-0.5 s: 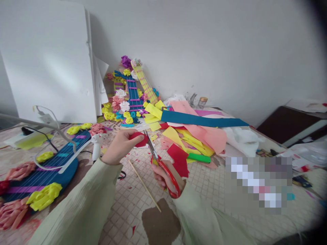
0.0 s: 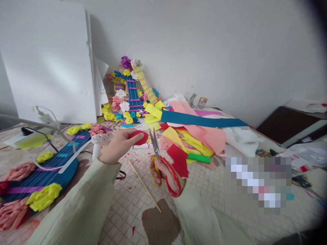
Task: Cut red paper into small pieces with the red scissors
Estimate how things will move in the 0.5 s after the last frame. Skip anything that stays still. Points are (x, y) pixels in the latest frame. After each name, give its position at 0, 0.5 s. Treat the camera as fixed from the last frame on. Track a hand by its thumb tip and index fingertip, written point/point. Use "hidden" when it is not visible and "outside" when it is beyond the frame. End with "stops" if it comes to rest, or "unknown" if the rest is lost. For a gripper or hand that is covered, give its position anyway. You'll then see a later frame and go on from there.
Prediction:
small rounded red paper piece: (139, 137) (151, 145)
left hand: (145, 134)/(145, 139) (155, 140)/(157, 142)

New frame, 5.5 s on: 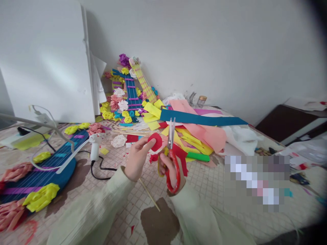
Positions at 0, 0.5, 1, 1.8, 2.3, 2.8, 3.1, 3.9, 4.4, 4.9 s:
red and yellow handled scissors: (170, 153) (178, 149) (163, 155) (159, 158) stops
small rounded red paper piece: (155, 142) (162, 153) (148, 141) (144, 140) stops
left hand: (156, 140)/(156, 142) (168, 150)/(167, 154) (153, 136)/(150, 140) (150, 135)/(148, 138) (148, 135)/(146, 136) (149, 135)/(147, 136) (149, 135)/(147, 137) (146, 134)/(146, 137) stops
right hand: (160, 153)/(163, 161) (167, 151)/(168, 158) (152, 163)/(154, 161) unknown

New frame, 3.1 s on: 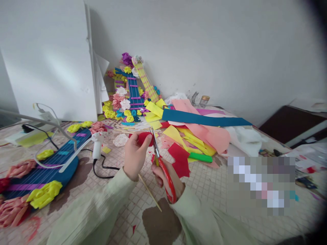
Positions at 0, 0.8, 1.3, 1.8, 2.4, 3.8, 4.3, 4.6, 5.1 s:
red and yellow handled scissors: (158, 159) (159, 158) (159, 158) (159, 159) (159, 159) (160, 158) (168, 156) (177, 151) (177, 151)
small rounded red paper piece: (146, 140) (146, 138) (146, 137) (145, 138) (146, 137) (147, 138) (152, 141) (161, 151) (168, 152)
left hand: (151, 135)/(150, 136) (149, 134)/(149, 137) (148, 133)/(147, 137) (148, 132)/(147, 135) (149, 132)/(148, 135) (149, 133)/(148, 136) (154, 137)/(154, 141) (165, 146)/(163, 149) (167, 151)/(168, 151)
right hand: (150, 165)/(155, 169) (151, 165)/(156, 169) (150, 164)/(155, 170) (151, 163)/(155, 170) (150, 164)/(156, 170) (153, 160)/(158, 170) (159, 156)/(162, 163) (165, 154)/(169, 163) (165, 153)/(167, 157)

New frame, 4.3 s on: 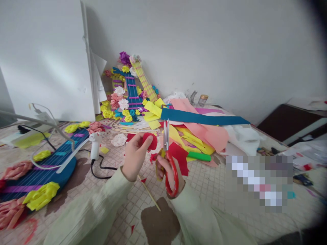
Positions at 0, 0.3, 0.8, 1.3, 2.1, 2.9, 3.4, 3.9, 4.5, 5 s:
red and yellow handled scissors: (167, 155) (175, 150) (175, 150) (179, 148) (187, 145) (178, 149) (160, 159) (157, 160) stops
small rounded red paper piece: (150, 141) (159, 151) (166, 152) (163, 147) (145, 134) (162, 153) (149, 140) (146, 139) stops
left hand: (152, 137)/(152, 141) (163, 145)/(161, 148) (165, 150)/(166, 150) (160, 143)/(158, 144) (150, 133)/(149, 144) (167, 152)/(163, 163) (150, 139)/(151, 149) (149, 138)/(152, 147) stops
right hand: (157, 155)/(160, 163) (163, 153)/(168, 162) (163, 153)/(165, 156) unknown

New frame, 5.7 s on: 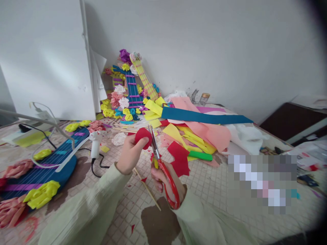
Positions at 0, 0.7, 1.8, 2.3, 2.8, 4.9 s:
red and yellow handled scissors: (157, 159) (157, 159) (157, 158) (163, 157) (191, 146) hidden
small rounded red paper piece: (143, 137) (143, 137) (142, 135) (146, 133) (149, 148) hidden
left hand: (147, 138)/(143, 147) (147, 139)/(142, 149) (146, 133)/(148, 141) (150, 134)/(149, 141) (153, 148)/(150, 152) (151, 157)/(150, 159)
right hand: (149, 167)/(154, 172) (149, 167)/(154, 172) (149, 166)/(153, 172) (156, 159)/(157, 166) (187, 143)/(179, 148) unknown

